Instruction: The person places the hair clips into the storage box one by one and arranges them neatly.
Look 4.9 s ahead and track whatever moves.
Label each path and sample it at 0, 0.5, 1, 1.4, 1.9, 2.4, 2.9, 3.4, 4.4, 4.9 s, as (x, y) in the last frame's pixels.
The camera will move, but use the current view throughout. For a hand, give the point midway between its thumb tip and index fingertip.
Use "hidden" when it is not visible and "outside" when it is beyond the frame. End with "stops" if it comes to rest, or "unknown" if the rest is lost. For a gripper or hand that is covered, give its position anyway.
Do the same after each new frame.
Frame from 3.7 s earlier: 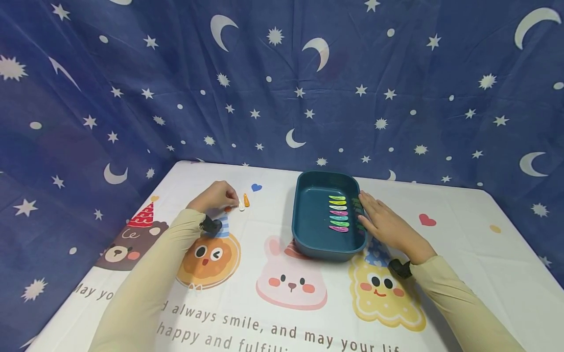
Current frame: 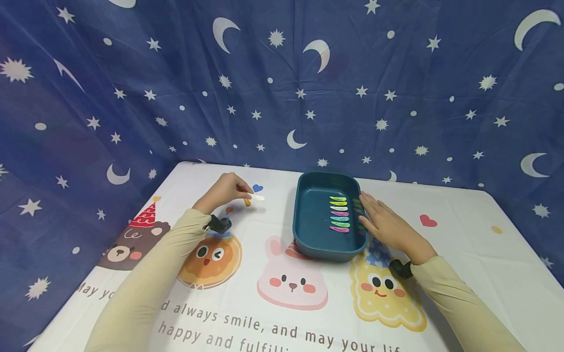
white hair clip: (257, 198) (281, 196) (307, 200) (325, 208) (338, 217) (344, 226) (342, 233) stops
left hand: (251, 196) (274, 195) (299, 199) (317, 206) (331, 214) (339, 222) (336, 228) (333, 232) (328, 220) (316, 209)

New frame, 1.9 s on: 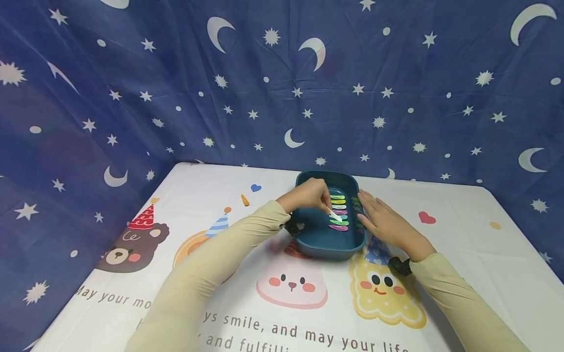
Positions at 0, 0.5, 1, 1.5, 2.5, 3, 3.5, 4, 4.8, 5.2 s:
white hair clip: (336, 216) (342, 225) (340, 231) stops
left hand: (329, 213) (337, 220) (334, 227) (331, 231) (326, 218) (314, 208) (288, 192) (256, 190) (247, 194) (247, 198)

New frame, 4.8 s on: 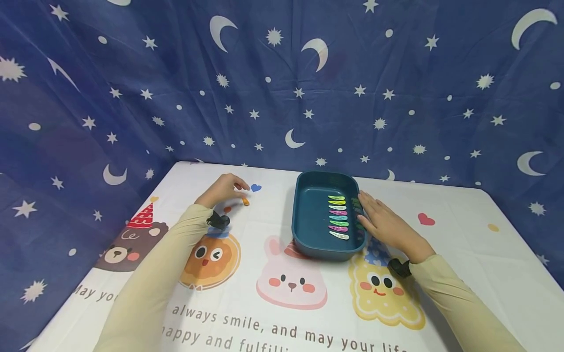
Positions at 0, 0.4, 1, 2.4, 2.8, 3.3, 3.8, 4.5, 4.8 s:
orange hair clip: (245, 201) (246, 202) (245, 200) (255, 194) (269, 188) (301, 197) (328, 209) (343, 232) (343, 238)
left hand: (247, 194) (247, 198) (246, 200) (249, 193) (261, 189) (291, 196) (319, 207) (335, 226) (335, 231)

